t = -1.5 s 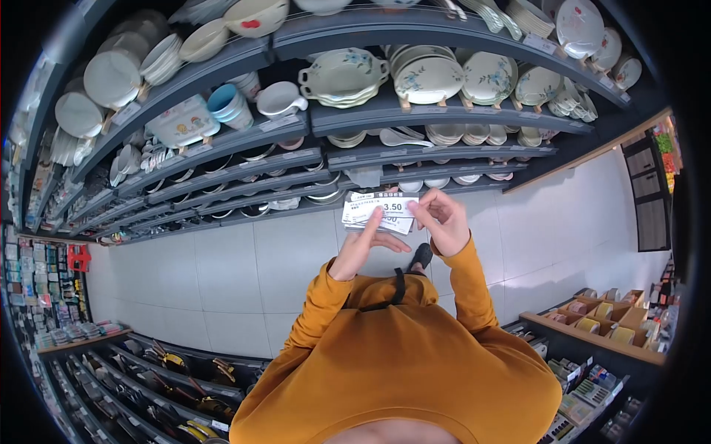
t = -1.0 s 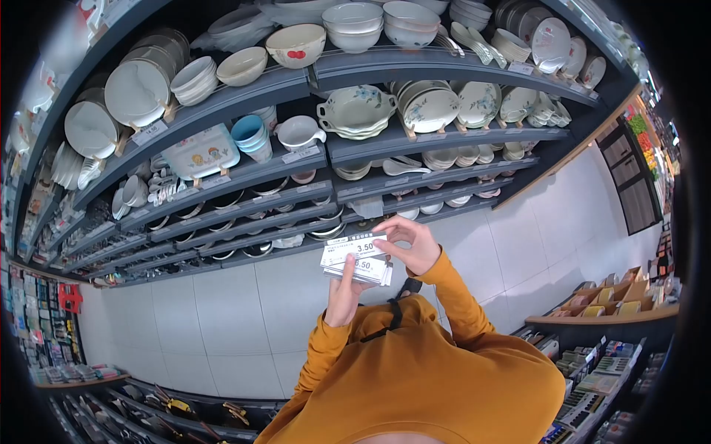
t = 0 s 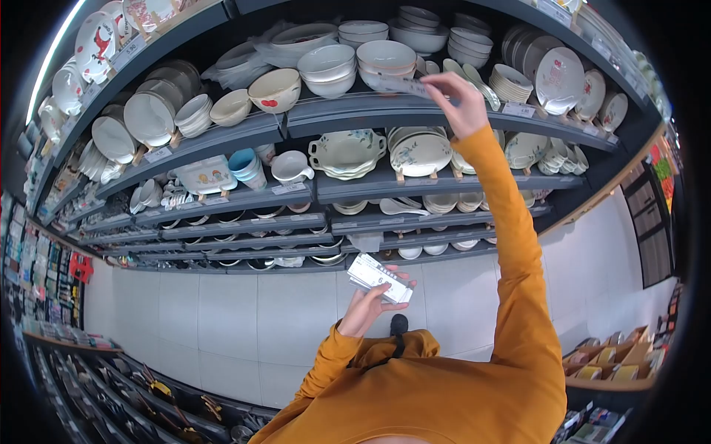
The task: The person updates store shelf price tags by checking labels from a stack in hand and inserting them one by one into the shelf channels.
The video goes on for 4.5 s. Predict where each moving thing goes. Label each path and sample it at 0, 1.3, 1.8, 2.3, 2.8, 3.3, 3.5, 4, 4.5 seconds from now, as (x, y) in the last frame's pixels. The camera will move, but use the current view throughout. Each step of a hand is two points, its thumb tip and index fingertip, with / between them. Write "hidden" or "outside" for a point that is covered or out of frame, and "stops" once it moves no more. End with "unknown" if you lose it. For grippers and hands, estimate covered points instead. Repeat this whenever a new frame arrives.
stack of white price tags: (379, 280) (422, 250) (440, 250) (441, 249) (434, 249) (389, 251) (356, 252) (238, 232) (203, 232)
3.50 price tag: (402, 85) (391, 99) stops
6.50 price tag: (381, 277) (416, 247) (434, 247) (435, 243) (431, 243) (394, 240) (367, 237) (271, 210) (224, 151)
12.50 price tag: hidden hidden hidden hidden hidden hidden hidden (239, 234) (203, 233)
left hand: (387, 283)/(394, 269) (435, 243)/(435, 233) (451, 245)/(453, 239) (443, 242)/(450, 235) (438, 241)/(442, 234) (394, 243)/(400, 235) (360, 244)/(368, 234) (242, 234)/(254, 223) (201, 233)/(215, 223)
right hand: (430, 93)/(426, 85) (451, 245)/(452, 233) (466, 243)/(468, 239) (469, 236)/(467, 234) (465, 238)/(463, 232) (424, 235)/(424, 225) (391, 233)/(391, 218) (275, 211)/(280, 195) (223, 154)/(225, 144)

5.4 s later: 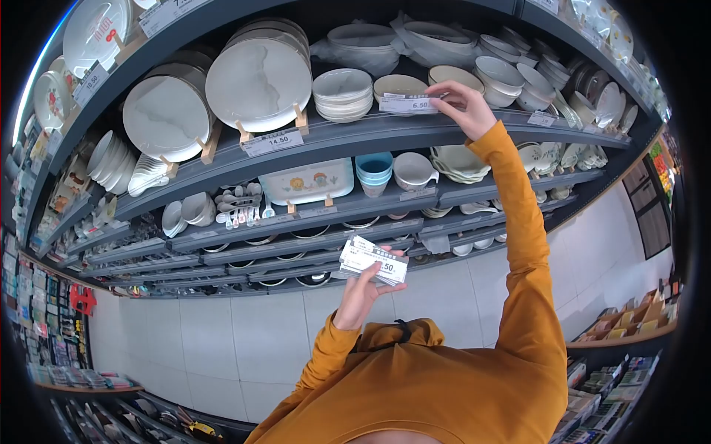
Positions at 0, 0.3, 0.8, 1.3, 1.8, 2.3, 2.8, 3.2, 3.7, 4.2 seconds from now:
stack of white price tags: (372, 262) (378, 272) (417, 285) (493, 291) (512, 295) (481, 303) (395, 279) (344, 260) (347, 246) (346, 263)
6.50 price tag: (409, 104) (409, 118) stops
12.50 price tag: (374, 262) (381, 271) (419, 272) (489, 278) (505, 282) (479, 264) (384, 192) (374, 196) (379, 201) (379, 201)
11.80 price tag: hidden hidden hidden hidden hidden (483, 301) (397, 278) (345, 258) (349, 244) (351, 257)
left hand: (379, 264)/(389, 246) (386, 273)/(394, 254) (432, 279)/(424, 257) (508, 283)/(495, 263) (523, 291)/(516, 277) (492, 300)/(485, 284) (405, 277)/(404, 262) (350, 256)/(355, 244) (352, 244)/(360, 235) (356, 260)/(358, 242)
right hand: (436, 103)/(429, 93) (439, 114)/(433, 104) (457, 268)/(454, 258) (520, 271)/(517, 262) (535, 281)/(532, 268) (509, 267)/(508, 256) (406, 190)/(404, 186) (389, 194)/(388, 191) (404, 203)/(402, 189) (389, 255)/(384, 244)

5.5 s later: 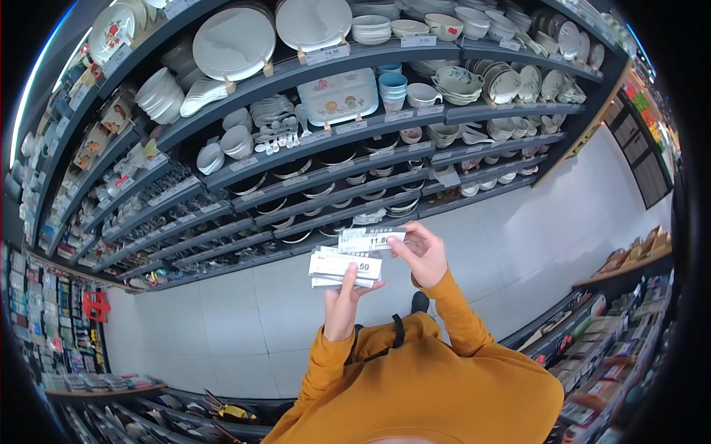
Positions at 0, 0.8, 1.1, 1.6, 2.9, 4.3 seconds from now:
stack of white price tags: (344, 269) (329, 284) (430, 260) (507, 233) (549, 124) (587, 108)
11.80 price tag: (372, 239) (358, 251) (456, 236) (521, 216) (579, 88) (571, 63)
11.50 price tag: (348, 265) (332, 282) (433, 258) (509, 233) (550, 124) (589, 106)
left hand: (352, 266)/(357, 251) (336, 283)/(343, 269) (438, 260)/(440, 248) (515, 232)/(512, 224) (555, 124)/(552, 124) (591, 107)/(584, 105)
right hand: (391, 244)/(393, 235) (378, 259)/(374, 249) (478, 237)/(476, 229) (544, 210)/(541, 206) (585, 90)/(585, 86) (594, 102)/(594, 102)

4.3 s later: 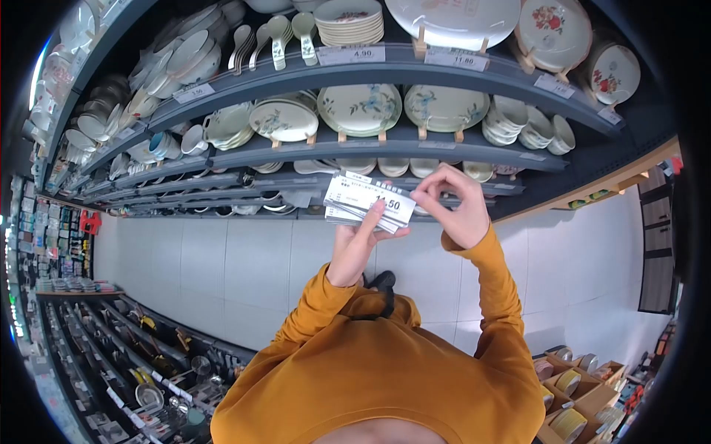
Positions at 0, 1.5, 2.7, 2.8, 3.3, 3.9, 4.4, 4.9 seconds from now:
stack of white price tags: (368, 205) (198, 357) (144, 270) (138, 269) (132, 271) (162, 276) (177, 276) (180, 276)
11.50 price tag: (374, 200) (198, 346) (146, 264) (140, 266) (133, 269) (166, 271) (183, 268) (185, 268)
left hand: (379, 206)/(383, 188) (201, 360)/(207, 346) (144, 273)/(152, 266) (138, 271)/(145, 265) (131, 273)/(138, 269) (161, 277)/(172, 271) (176, 276)/(188, 268) (179, 275)/(191, 268)
right hand: (418, 193)/(427, 190) (212, 354)/(217, 346) (150, 273)/(152, 265) (142, 274)/(145, 267) (135, 279)/(138, 273) (170, 277)/(173, 269) (193, 272)/(194, 262) (193, 273)/(195, 262)

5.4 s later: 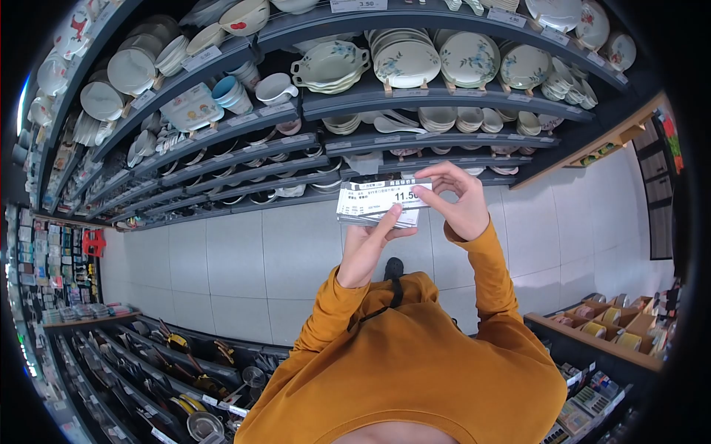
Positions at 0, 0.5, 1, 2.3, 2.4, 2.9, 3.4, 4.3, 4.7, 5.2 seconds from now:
stack of white price tags: (377, 210) (366, 216) (358, 219) (355, 211) (354, 210) (345, 205) (320, 204) (158, 272) (134, 288) (113, 252)
11.50 price tag: (392, 193) (385, 199) (377, 201) (374, 193) (373, 192) (364, 187) (335, 185) (158, 260) (131, 272) (111, 239)
left hand: (394, 209)/(399, 193) (374, 210)/(384, 197) (366, 213)/(377, 200) (362, 204)/(372, 193) (362, 202)/(371, 192) (352, 198)/(362, 187) (325, 196)/(337, 185) (156, 270)/(162, 258) (132, 285)/(136, 275) (111, 249)/(115, 241)
right hand: (418, 194)/(417, 177) (410, 198)/(410, 183) (403, 202)/(402, 185) (403, 187)/(399, 173) (403, 185)/(399, 172) (394, 179)/(391, 166) (369, 174)/(366, 164) (163, 256)/(162, 247) (132, 266)/(132, 258) (113, 233)/(112, 228)

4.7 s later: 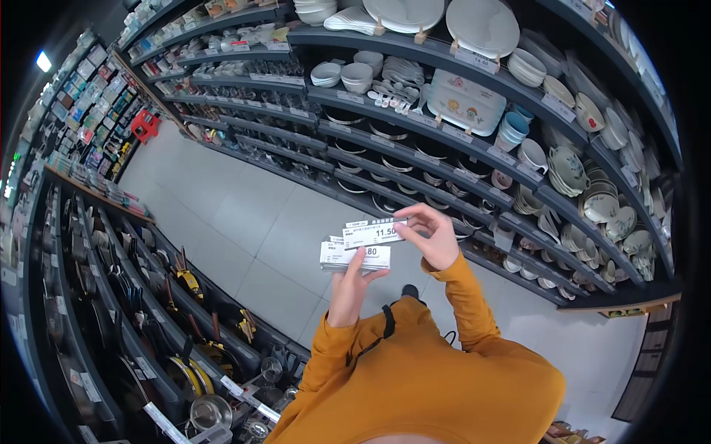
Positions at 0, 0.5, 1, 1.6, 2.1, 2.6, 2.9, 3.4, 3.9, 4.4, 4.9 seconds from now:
stack of white price tags: (354, 255) (319, 171) (288, 132) (235, 137) (246, 147) (303, 144) (318, 139) (246, 125) (172, 145) (155, 125) (153, 110)
11.50 price tag: (374, 232) (331, 153) (299, 119) (243, 129) (251, 139) (311, 135) (326, 130) (252, 116) (184, 118) (172, 98) (186, 76)
left hand: (361, 249)/(367, 238) (323, 165)/(331, 159) (292, 125)/(302, 121) (235, 138)/(248, 131) (246, 145)/(259, 144) (304, 142)/(319, 142) (320, 138)/(334, 136) (245, 124)/(257, 120) (171, 142)/(179, 138) (154, 122)/(160, 120) (152, 108)/(158, 107)
right hand: (399, 229)/(398, 216) (354, 149)/(352, 141) (319, 117)/(317, 111) (252, 133)/(257, 126) (259, 143)/(264, 138) (328, 144)/(332, 133) (344, 138)/(346, 127) (264, 118)/(266, 109) (191, 117)/(192, 112) (178, 97)/(178, 94) (190, 75)/(191, 73)

